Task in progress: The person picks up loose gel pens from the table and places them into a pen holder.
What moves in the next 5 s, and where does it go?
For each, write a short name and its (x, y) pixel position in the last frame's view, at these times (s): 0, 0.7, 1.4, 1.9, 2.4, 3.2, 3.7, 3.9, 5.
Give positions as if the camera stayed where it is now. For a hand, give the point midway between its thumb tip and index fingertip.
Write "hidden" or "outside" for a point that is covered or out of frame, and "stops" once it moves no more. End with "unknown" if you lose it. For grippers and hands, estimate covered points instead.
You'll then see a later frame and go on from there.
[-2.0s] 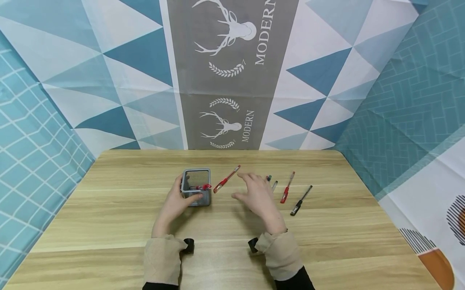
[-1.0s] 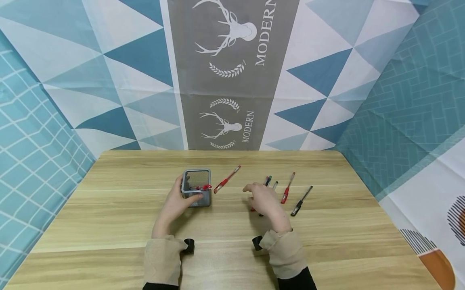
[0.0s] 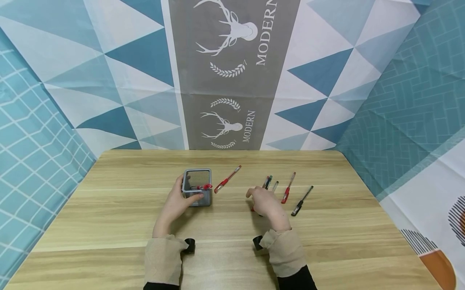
red gel pen: (259, 195) (259, 193) (259, 191) (258, 191) (257, 192) (261, 185) (263, 181) (264, 180) (261, 174)
right hand: (248, 202) (248, 203) (245, 202) (245, 203) (244, 204) (244, 193) (247, 181) (249, 178) (254, 167)

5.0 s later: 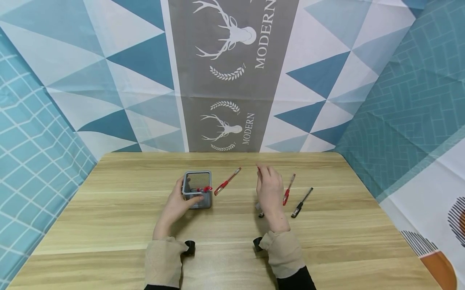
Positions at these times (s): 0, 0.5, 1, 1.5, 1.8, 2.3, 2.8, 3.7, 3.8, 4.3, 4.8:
red gel pen: (260, 176) (257, 176) (252, 173) (248, 170) (243, 169) (232, 172) (220, 178) (207, 187) (206, 187) stops
right hand: (254, 168) (252, 168) (251, 166) (251, 167) (248, 168) (237, 172) (225, 177) (211, 186) (210, 186) (207, 187) (205, 188)

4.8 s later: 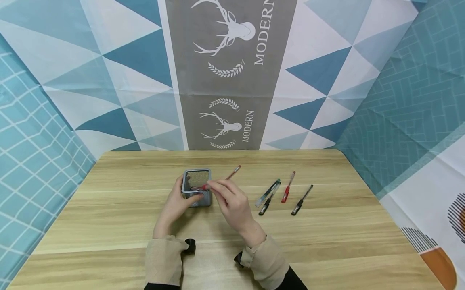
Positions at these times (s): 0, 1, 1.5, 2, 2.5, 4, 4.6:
right hand: (205, 187) (202, 190) (201, 191) (200, 191) (199, 191) (229, 182) (238, 188)

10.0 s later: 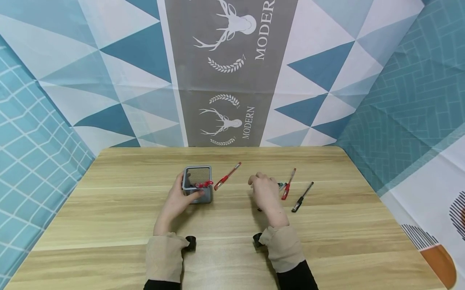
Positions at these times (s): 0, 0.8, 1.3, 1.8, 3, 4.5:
pale blue gel pen with dark grip: (268, 183) (270, 177) hidden hidden (254, 173) (235, 168)
right hand: (248, 186) (252, 177) (253, 175) (254, 174) (255, 168) (243, 165)

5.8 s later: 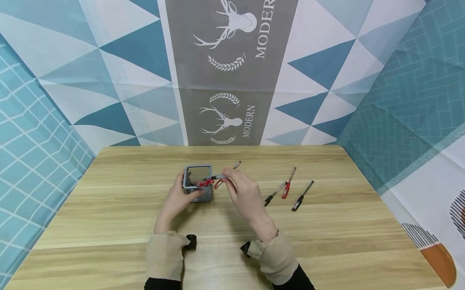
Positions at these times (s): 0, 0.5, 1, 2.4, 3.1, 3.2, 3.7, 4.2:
pale blue gel pen with dark grip: (214, 177) (210, 179) (208, 180) (203, 181) stops
right hand: (217, 177) (215, 177) (215, 178) (222, 181) (234, 189) (235, 190) (247, 197) (252, 199)

